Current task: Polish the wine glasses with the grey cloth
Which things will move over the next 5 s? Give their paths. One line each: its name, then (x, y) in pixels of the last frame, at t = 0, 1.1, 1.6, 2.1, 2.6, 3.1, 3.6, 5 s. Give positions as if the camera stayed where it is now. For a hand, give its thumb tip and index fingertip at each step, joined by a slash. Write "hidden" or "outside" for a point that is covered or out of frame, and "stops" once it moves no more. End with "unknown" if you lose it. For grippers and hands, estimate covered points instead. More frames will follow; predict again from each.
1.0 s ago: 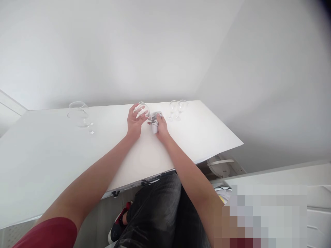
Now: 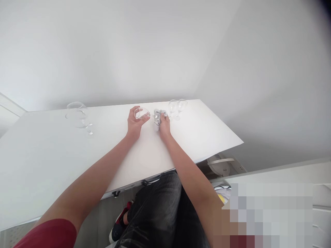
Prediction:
grey cloth: (158, 118) (150, 123) (143, 131) (154, 124) (150, 123) (157, 122) (162, 120) (142, 120)
clear wine glass: (145, 115) (138, 113) (142, 114) (169, 111) (171, 113) (177, 113) (182, 112) (182, 111)
left hand: (148, 117)/(140, 107) (143, 114)/(133, 105) (147, 114)/(141, 107) (140, 112)/(141, 113) (142, 114)/(143, 116) (143, 114)/(145, 118) (143, 115)/(145, 120) unknown
right hand: (160, 112)/(157, 111) (145, 123)/(146, 125) (141, 133)/(137, 129) (155, 126)/(157, 125) (150, 125)/(149, 125) (158, 124)/(159, 124) (162, 122)/(162, 123) (140, 113)/(139, 113)

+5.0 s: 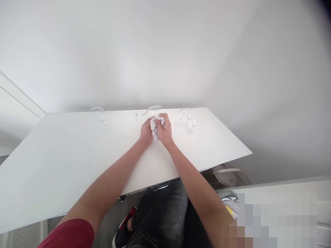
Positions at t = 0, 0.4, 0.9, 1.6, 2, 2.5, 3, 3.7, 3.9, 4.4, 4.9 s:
grey cloth: (156, 126) (158, 132) (161, 129) (158, 122) (157, 123) (157, 124) (159, 124) (160, 124) (155, 128) (162, 125) (164, 125)
clear wine glass: hidden (154, 119) (153, 120) (147, 117) (148, 118) (156, 119) (156, 118) (156, 118) (153, 120) (156, 119) (157, 121)
right hand: (154, 120)/(153, 119) (157, 125)/(156, 125) (165, 120)/(166, 121) (156, 127)/(156, 116) (155, 129)/(156, 117) (153, 130)/(153, 118) (157, 128)/(156, 118) (157, 129)/(155, 116) (153, 133)/(151, 119) (160, 129)/(159, 119) (167, 122)/(165, 126)

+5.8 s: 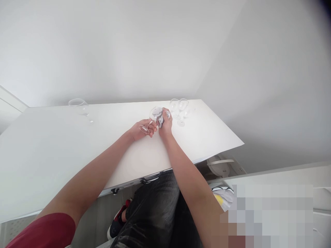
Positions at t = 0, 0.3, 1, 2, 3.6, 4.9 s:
grey cloth: (160, 117) (158, 110) (150, 116) (145, 120) hidden hidden
clear wine glass: (155, 117) (143, 109) (129, 109) (117, 110) (156, 117) (154, 118)
left hand: (153, 119)/(154, 127) (152, 117)/(149, 119) (142, 112)/(137, 116) (129, 107)/(128, 110) (158, 125)/(155, 128) (155, 122)/(153, 132)
right hand: (164, 108)/(162, 111) (161, 110)/(159, 110) (158, 111)/(158, 116) (158, 116)/(161, 111) unknown

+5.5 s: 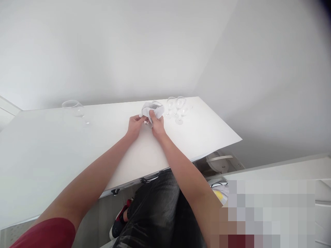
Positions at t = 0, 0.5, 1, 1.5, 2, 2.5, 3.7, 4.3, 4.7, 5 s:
grey cloth: (153, 112) (143, 125) (138, 126) (141, 128) (137, 128) (147, 126) (148, 117) (152, 118) (149, 122) (151, 119)
clear wine glass: (148, 113) (137, 114) (131, 115) (135, 113) (133, 113) (143, 117) (129, 111) (137, 110) (135, 110) (133, 110)
left hand: (147, 116)/(144, 120) (137, 107)/(140, 108) (131, 105)/(135, 109) (135, 106)/(136, 107) (133, 106)/(135, 107) (140, 108)/(148, 111) (121, 105)/(125, 104) (134, 108)/(132, 102) (128, 106)/(132, 102) (129, 107)/(129, 103)
right hand: (151, 110)/(149, 111) (137, 119)/(138, 122) (135, 121)/(136, 123) (136, 121)/(137, 126) (134, 123)/(138, 125) (145, 113)/(143, 120) (153, 110)/(149, 111) (153, 111)/(152, 113) (155, 111)/(152, 118) (151, 120)/(149, 117)

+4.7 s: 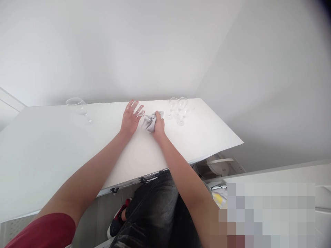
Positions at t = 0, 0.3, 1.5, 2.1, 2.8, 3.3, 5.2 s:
grey cloth: (151, 121) (152, 119) (146, 122) (152, 120) (154, 120) (155, 120) (134, 107)
clear wine glass: (137, 110) (135, 110) (167, 113) (174, 111) stops
clear wine glass: (78, 107) (78, 107) (78, 107) (78, 107) (78, 107) (78, 107) (133, 96)
left hand: (131, 105)/(134, 102) (131, 106)/(131, 102) (136, 106)/(142, 107) (140, 108)/(144, 111) (135, 107)/(139, 111) (133, 105)/(133, 120) (135, 110)/(136, 111)
right hand: (156, 111)/(154, 117) (153, 120)/(150, 117) (148, 126)/(148, 124) (154, 123)/(153, 125) (155, 123)/(154, 124) (156, 123)/(155, 124) (133, 98)/(135, 97)

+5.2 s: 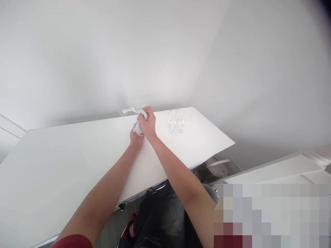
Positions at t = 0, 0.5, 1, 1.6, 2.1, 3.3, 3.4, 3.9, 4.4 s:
grey cloth: (140, 123) (159, 132) (154, 132) (149, 134) stops
clear wine glass: (137, 112) (139, 124) (142, 126) (140, 124) (139, 125) (139, 130) (140, 131) (143, 130) (142, 129)
right hand: (139, 115)/(141, 114) (157, 126)/(162, 123) (152, 127)/(153, 125) (149, 131)/(151, 126) (146, 135)/(151, 128) (149, 130)/(147, 128) stops

